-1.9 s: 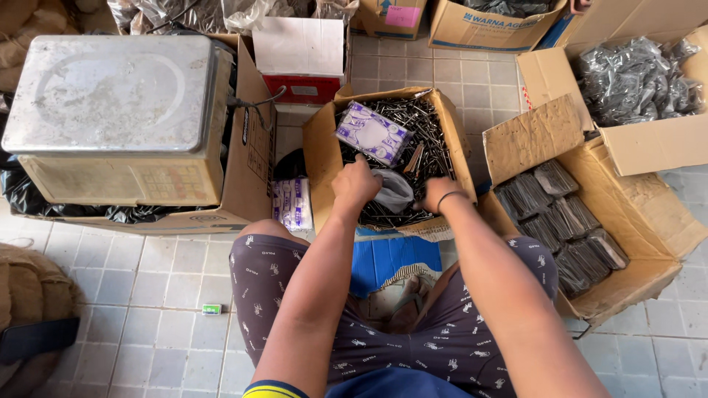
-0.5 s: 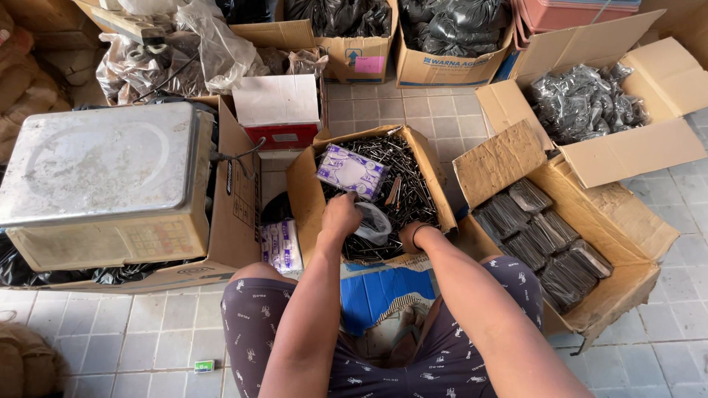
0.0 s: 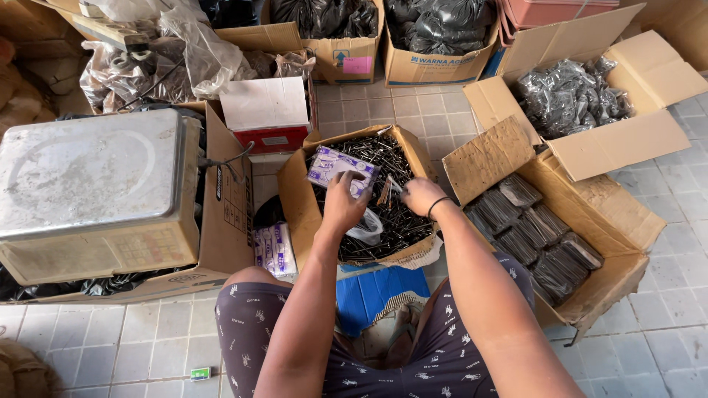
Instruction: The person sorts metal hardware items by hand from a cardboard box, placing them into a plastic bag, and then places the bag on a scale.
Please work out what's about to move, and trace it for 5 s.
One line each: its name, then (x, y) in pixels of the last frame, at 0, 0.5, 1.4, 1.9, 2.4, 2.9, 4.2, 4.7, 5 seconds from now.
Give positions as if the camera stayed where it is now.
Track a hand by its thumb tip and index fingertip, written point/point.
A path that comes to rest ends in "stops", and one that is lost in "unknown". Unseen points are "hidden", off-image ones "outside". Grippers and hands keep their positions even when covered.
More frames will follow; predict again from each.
handful of dark metal nails: (396, 186) (358, 188) (351, 184) (362, 188) (360, 186) (362, 185) (367, 201) (359, 213) hidden
left hand: (369, 190)/(362, 179) (335, 162)/(341, 169) (338, 168)/(347, 166) (342, 164)/(349, 162) (344, 165)/(336, 158) (359, 172)/(354, 190) (369, 184)/(360, 190) (349, 215)/(344, 214) (354, 216)/(349, 210)
right hand: (403, 196)/(407, 200) (364, 186)/(365, 192) (353, 191)/(349, 178) (363, 180)/(359, 180) (371, 186)/(363, 192) (368, 186)/(358, 181) (362, 206)/(364, 206) (357, 220)/(355, 215) (374, 226)/(373, 223)

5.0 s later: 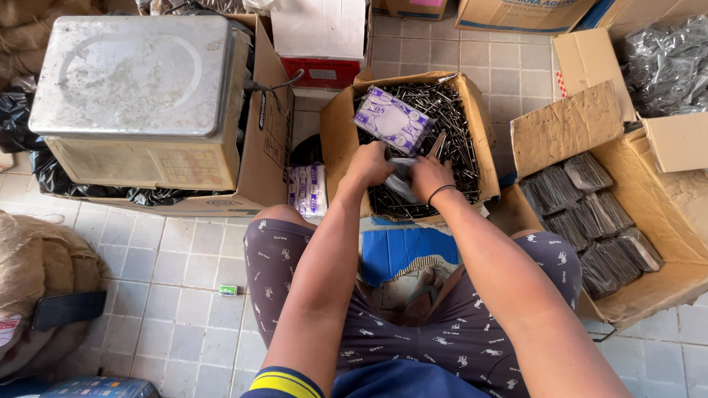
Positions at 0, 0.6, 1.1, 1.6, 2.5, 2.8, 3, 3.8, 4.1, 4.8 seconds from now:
handful of dark metal nails: hidden hidden (400, 139) (400, 151) (412, 132) (366, 133) (353, 138) (351, 136) (350, 127) (361, 131)
left hand: (397, 167)/(391, 161) (408, 166)/(395, 153) (413, 153)/(403, 146) (415, 169)/(397, 156) (398, 108)/(392, 118) (360, 107)/(363, 113) (339, 111)/(344, 113) (322, 112)/(336, 119) (330, 107)/(347, 110) (353, 114)/(358, 124)
right hand: (413, 182)/(413, 179) (452, 173)/(457, 169) (420, 195)/(428, 179) (429, 197)/(431, 184) (422, 139)/(419, 148) (372, 145)/(367, 154) (357, 153)/(343, 131) (346, 148)/(349, 131) (352, 126)/(363, 125) (370, 128)/(369, 143)

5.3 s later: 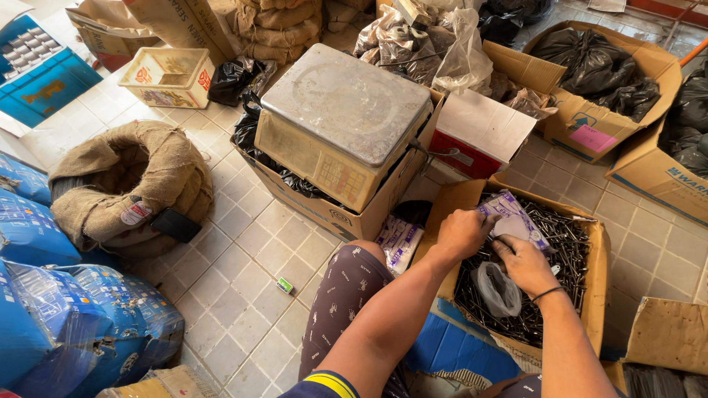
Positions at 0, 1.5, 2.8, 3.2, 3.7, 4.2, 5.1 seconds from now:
small clear plastic bag: (498, 290) (498, 290) (499, 282) (513, 288) stops
handful of dark metal nails: (491, 234) (525, 262) hidden hidden hidden hidden hidden
left hand: (498, 218)/(484, 231) (539, 244)/(528, 237) (504, 264)/(499, 261) (503, 267)/(500, 260) (525, 269)/(512, 251) (529, 267)/(515, 254) (521, 262)/(508, 251)
right hand: (495, 237)/(489, 244) (514, 269)/(512, 267) (512, 291)/(511, 292) (567, 293)/(565, 295) (529, 329)/(531, 306) (524, 326)/(530, 312) (530, 318)/(531, 326)

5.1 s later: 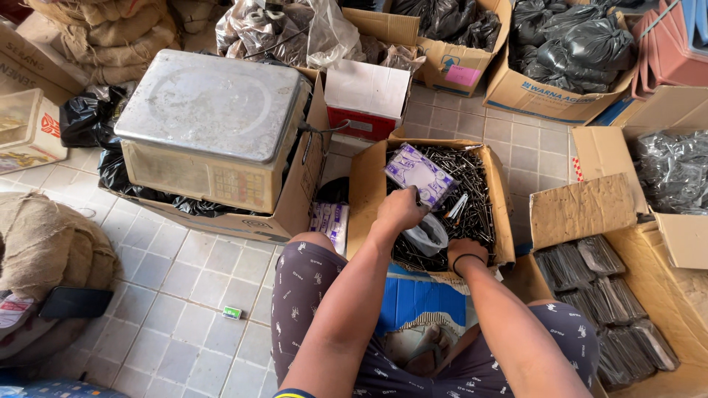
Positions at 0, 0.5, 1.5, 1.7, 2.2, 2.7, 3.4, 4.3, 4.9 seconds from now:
handful of dark metal nails: (417, 197) (420, 198) (458, 201) (451, 205) (440, 205) (431, 199) (422, 190) (436, 188) (439, 205)
left hand: (427, 209)/(416, 203) (428, 208)/(419, 202) (461, 195)/(458, 183) (455, 200)/(450, 199) (449, 213)/(441, 214) (445, 206)/(442, 206) (420, 167)/(423, 167) (421, 167)/(423, 174) (432, 200)/(426, 197)
right hand: (456, 252)/(459, 258) (447, 266)/(460, 255) (466, 206)/(463, 216) (458, 197)/(450, 207) (445, 192)/(443, 196) (425, 171)/(411, 179) (420, 188)/(417, 204) (442, 187)/(439, 185) (432, 212)/(432, 206)

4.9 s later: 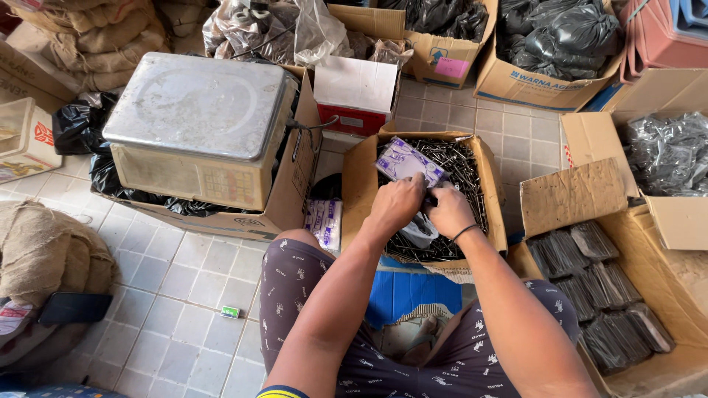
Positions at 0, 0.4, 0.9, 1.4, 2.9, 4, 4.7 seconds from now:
small clear plastic bag: (418, 230) (418, 230) (408, 224) (403, 224) (414, 217) (421, 223) (421, 223)
handful of dark metal nails: (428, 197) (422, 199) (414, 209) hidden hidden hidden hidden
left hand: (421, 192)/(415, 189) (417, 162)/(407, 169) (401, 201)/(398, 197) (398, 204)/(393, 202) (410, 204)/(396, 192) (444, 185)/(440, 180) (443, 187)/(437, 183)
right hand: (422, 204)/(422, 198) (415, 204)/(412, 201) (417, 216)/(415, 215) (415, 224)/(415, 226) (465, 194)/(466, 186) (473, 229)/(476, 221) (479, 225)/(479, 230)

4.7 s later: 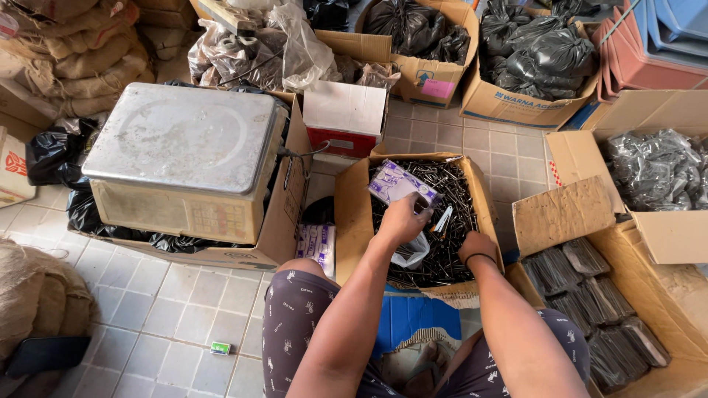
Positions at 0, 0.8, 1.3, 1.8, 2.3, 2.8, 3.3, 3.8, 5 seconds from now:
handful of dark metal nails: (421, 206) (448, 207) (431, 200) (426, 207) (418, 197) (422, 195) (421, 199) (435, 195) (420, 187)
left hand: (431, 211)/(425, 207) (453, 207)/(454, 204) (433, 199)/(435, 204) (429, 207)/(430, 215) (419, 199)/(420, 204) (419, 196)/(422, 203) (418, 197)/(424, 204) (431, 195)/(433, 204) (417, 189)/(420, 181)
right hand: (468, 244)/(468, 249) (453, 210)/(446, 203) (453, 222)/(458, 215) (451, 223)/(457, 214) (451, 220)/(455, 215) (450, 223)/(455, 219) (449, 226)/(452, 227) (455, 223)/(459, 227) (427, 189)/(424, 191)

